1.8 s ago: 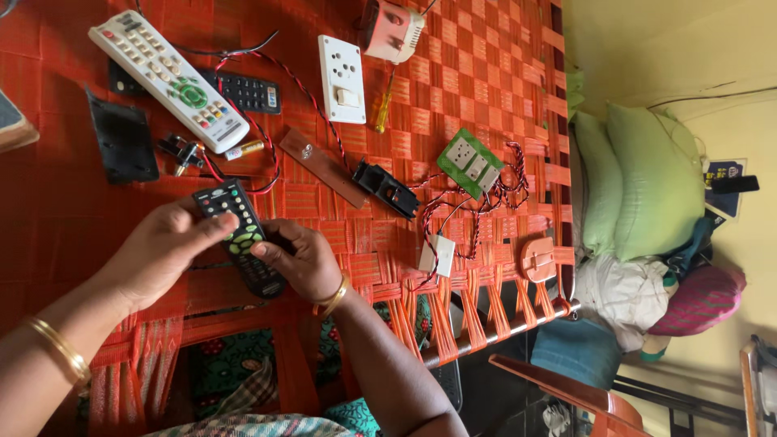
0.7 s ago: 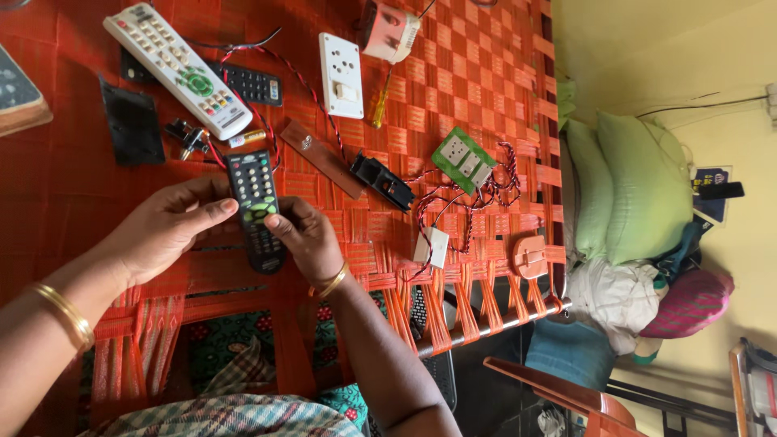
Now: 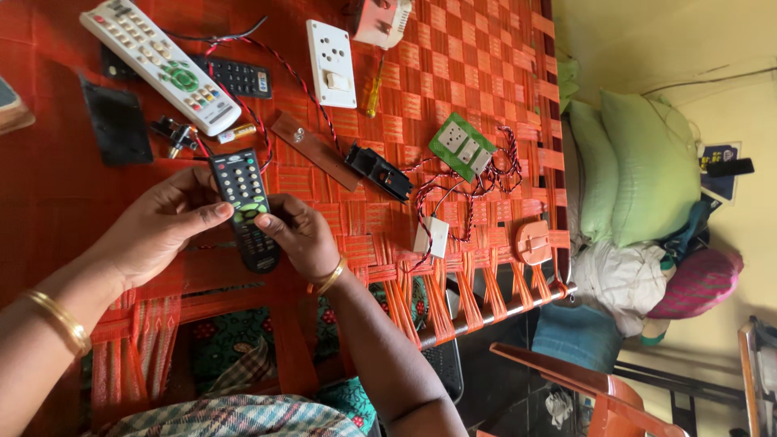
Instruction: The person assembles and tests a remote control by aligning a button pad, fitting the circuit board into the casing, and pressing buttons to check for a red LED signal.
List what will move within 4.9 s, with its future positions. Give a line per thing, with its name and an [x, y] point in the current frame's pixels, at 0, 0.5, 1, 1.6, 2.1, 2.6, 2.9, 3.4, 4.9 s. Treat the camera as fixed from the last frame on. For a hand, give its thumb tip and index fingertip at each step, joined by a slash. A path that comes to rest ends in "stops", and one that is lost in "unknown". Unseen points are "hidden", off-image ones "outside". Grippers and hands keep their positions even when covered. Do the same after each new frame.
left hand: [225, 207]/[228, 190] [228, 209]/[225, 189] [220, 203]/[215, 184] [237, 224]/[245, 210] [239, 228]/[250, 219] [237, 226]/[248, 214] [238, 225]/[247, 214] [237, 220]/[255, 209] [231, 210]/[250, 202]
right hand: [260, 217]/[253, 207] [261, 217]/[255, 210] [259, 252]/[250, 202] [258, 246]/[266, 186] [259, 244]/[260, 192] [273, 229]/[272, 209] [274, 227]/[268, 212] stops

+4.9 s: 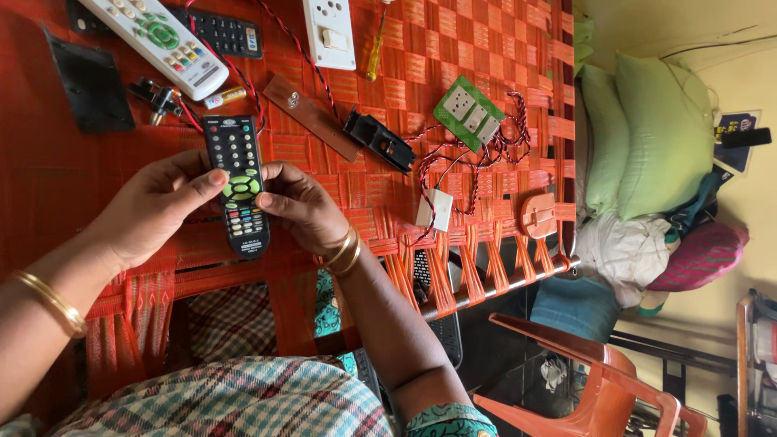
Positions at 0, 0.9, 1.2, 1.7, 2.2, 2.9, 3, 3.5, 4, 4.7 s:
black remote casing with green button pad: [239, 185] [235, 180] [255, 161] [245, 147] [248, 144] [233, 162] [231, 167] [232, 185] stops
left hand: [220, 174]/[242, 167] [213, 170]/[225, 178] [232, 205]/[242, 185] [226, 192]/[233, 172] [223, 186]/[232, 171] [194, 158]/[208, 131] [204, 166]/[205, 126] [227, 181]/[222, 152] [227, 180]/[224, 158] [211, 176]/[227, 161]
right hand: [265, 198]/[257, 177] [254, 196]/[253, 180] [272, 180]/[268, 160] [260, 211]/[256, 159] [261, 207]/[260, 163] [272, 196]/[267, 183] [263, 205]/[264, 188] [236, 212]/[248, 163] [237, 212]/[249, 168] [240, 209]/[253, 175]

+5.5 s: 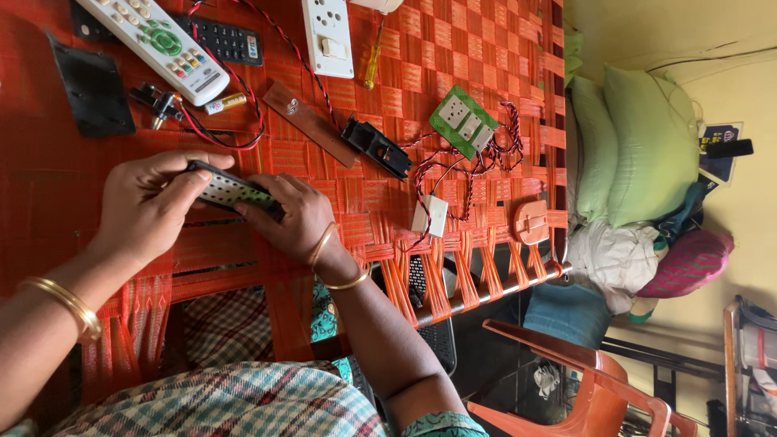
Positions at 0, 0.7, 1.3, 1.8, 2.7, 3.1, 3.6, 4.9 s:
black remote casing with green button pad: [237, 192] [232, 195] [243, 189] [252, 188] [261, 184] [275, 155] [268, 175] [268, 165]
left hand: [204, 173]/[222, 162] [179, 165]/[212, 150] [188, 171]/[192, 162] [199, 165]/[208, 167] [215, 187]/[212, 182] [234, 131]/[239, 126] [255, 140]/[256, 133] [256, 144]/[260, 126]
right hand: [237, 211]/[250, 179] [230, 222]/[232, 175] [259, 211]/[248, 191] [269, 198]/[255, 183] [283, 184]/[259, 175] [294, 160]/[276, 148] [292, 132]/[274, 122] [297, 131]/[284, 130]

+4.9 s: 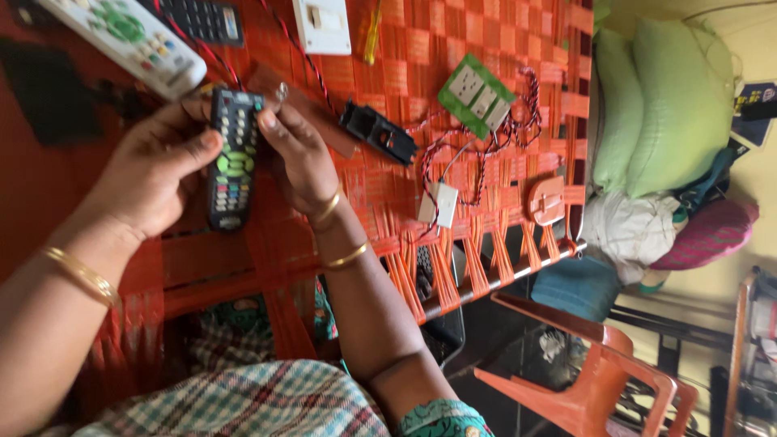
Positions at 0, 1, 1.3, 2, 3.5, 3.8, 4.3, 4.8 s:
black remote casing with green button pad: [233, 159] [233, 159] [231, 159] [223, 160] [230, 138] [237, 152] [252, 193] [228, 193]
left hand: [215, 137]/[219, 116] [211, 137]/[214, 112] [212, 137]/[214, 113] [198, 124]/[194, 116] [213, 139]/[203, 124] [223, 154]/[221, 143] [236, 188]/[236, 176] [202, 189]/[197, 185]
right hand: [266, 117]/[251, 116] [265, 113]/[246, 108] [265, 117]/[245, 107] [251, 132]/[241, 124] [254, 140]/[257, 105] [260, 157]/[263, 136] [281, 200]/[271, 181] [260, 248]/[253, 209]

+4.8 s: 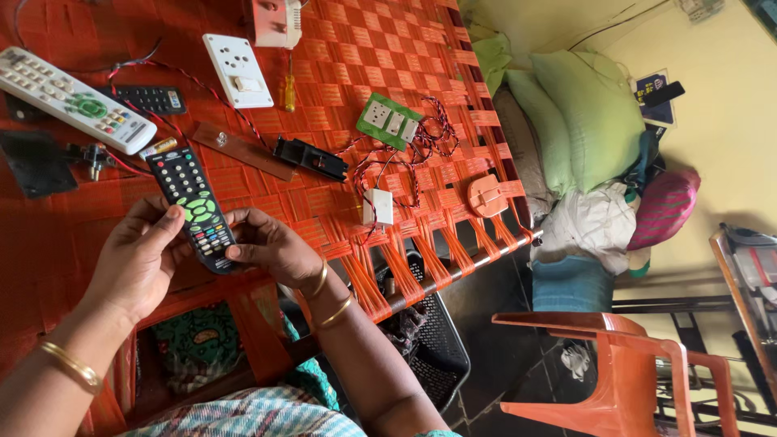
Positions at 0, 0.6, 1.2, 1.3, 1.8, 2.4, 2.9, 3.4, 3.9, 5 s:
black remote casing with green button pad: [197, 210] [212, 194] [179, 204] [179, 205] [183, 203] [207, 211] [199, 199] [200, 200] [214, 208] [216, 197]
left hand: [175, 208]/[171, 208] [181, 235]/[185, 236] [195, 228]/[197, 213] [192, 227]/[193, 213] [189, 221]/[191, 214] [209, 229]/[200, 220] [204, 230]/[190, 221] [203, 228]/[194, 217] [210, 230]/[200, 207] [219, 227]/[212, 178]
right hand: [230, 249]/[219, 223] [233, 227]/[241, 209] [219, 238]/[225, 214] [220, 237]/[226, 214] [219, 238]/[225, 214] [214, 236]/[231, 227] [220, 238]/[227, 224] [220, 239]/[224, 220] [227, 231]/[225, 230] [233, 222]/[225, 194]

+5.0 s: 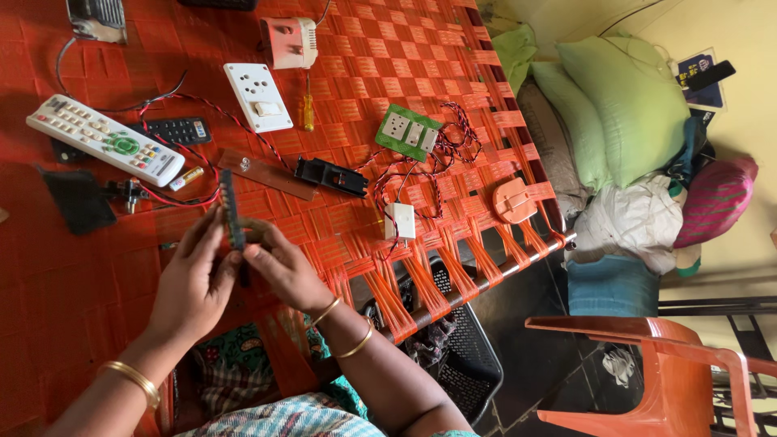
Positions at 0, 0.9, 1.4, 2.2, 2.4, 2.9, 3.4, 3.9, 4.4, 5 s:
black remote casing with green button pad: [232, 223] [255, 210] [254, 208] [245, 209] [246, 206] [250, 207] [246, 205] [281, 221] [277, 221] [286, 217]
left hand: [236, 253]/[226, 206] [233, 253]/[236, 244] [227, 252]/[233, 242] [218, 246]/[211, 226] [218, 245]/[212, 223] [223, 248]/[227, 225] [232, 252]/[237, 229] [215, 245]/[218, 215] [213, 239]/[220, 215] [253, 256]/[258, 237]
right hand: [249, 247]/[242, 218] [267, 235]/[255, 211] [265, 238]/[254, 215] [255, 254]/[249, 221] [258, 253]/[253, 216] [262, 253]/[259, 211] [265, 246]/[259, 213] [309, 247]/[303, 238] [317, 257]/[309, 239] [323, 318]/[321, 295]

